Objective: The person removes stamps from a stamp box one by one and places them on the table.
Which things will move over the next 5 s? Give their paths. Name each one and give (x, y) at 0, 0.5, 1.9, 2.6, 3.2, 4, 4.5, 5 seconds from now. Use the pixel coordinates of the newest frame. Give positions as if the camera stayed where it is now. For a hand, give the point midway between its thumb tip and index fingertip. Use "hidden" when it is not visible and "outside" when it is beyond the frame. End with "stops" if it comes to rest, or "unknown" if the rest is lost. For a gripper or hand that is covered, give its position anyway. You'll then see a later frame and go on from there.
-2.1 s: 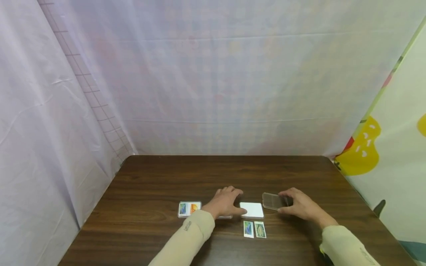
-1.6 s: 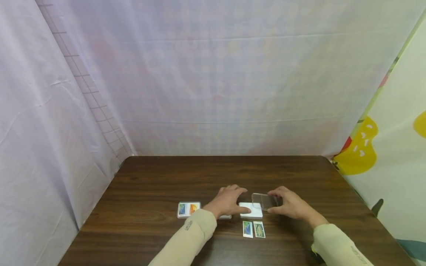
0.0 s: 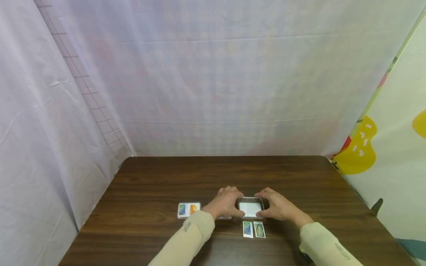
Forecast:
left hand: (249, 204) (248, 207) (248, 207) (247, 205) (242, 202) (226, 201) (220, 201) (219, 204)
right hand: (260, 204) (260, 206) (259, 207) (259, 205) (254, 195) (239, 198) (234, 204) (233, 206)

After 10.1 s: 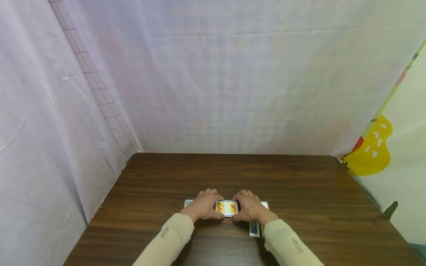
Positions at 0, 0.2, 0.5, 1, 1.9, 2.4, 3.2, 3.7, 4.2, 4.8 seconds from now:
clear plastic lid: (227, 208) (227, 208) (227, 208) (227, 208) (227, 208) (227, 208) (219, 199) (217, 192) (214, 190) (214, 190)
left hand: (230, 207) (229, 207) (229, 207) (230, 207) (230, 207) (229, 207) (221, 198) (219, 192) (217, 189) (218, 188)

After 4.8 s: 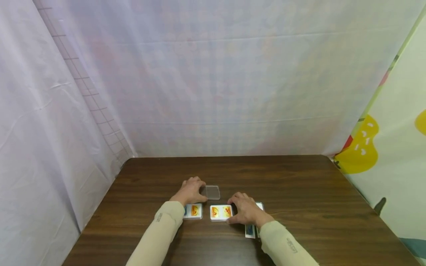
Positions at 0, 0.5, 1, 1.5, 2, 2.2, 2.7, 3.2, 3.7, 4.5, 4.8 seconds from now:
left hand: (213, 190) (213, 188) (213, 187) (216, 188) (216, 192) (216, 194) (219, 200) (219, 203) stops

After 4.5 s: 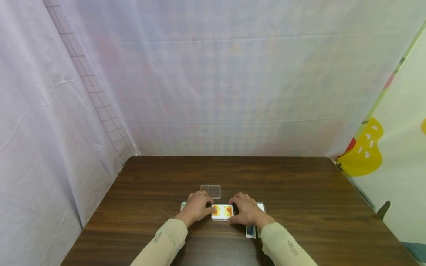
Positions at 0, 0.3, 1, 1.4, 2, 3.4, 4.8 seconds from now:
yellow and orange stamp: (216, 211) (216, 210) (217, 209) (216, 207) (215, 204) (215, 216) (215, 229)
left hand: (221, 205) (221, 205) (221, 204) (220, 202) (219, 200) (218, 212) (218, 223)

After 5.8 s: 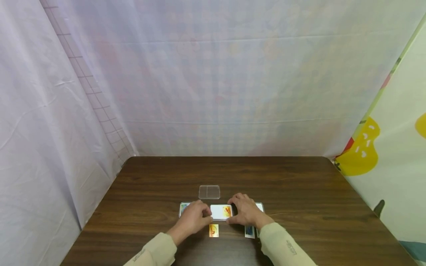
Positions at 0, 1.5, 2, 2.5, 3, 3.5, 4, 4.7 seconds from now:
left hand: (217, 215) (227, 202) stops

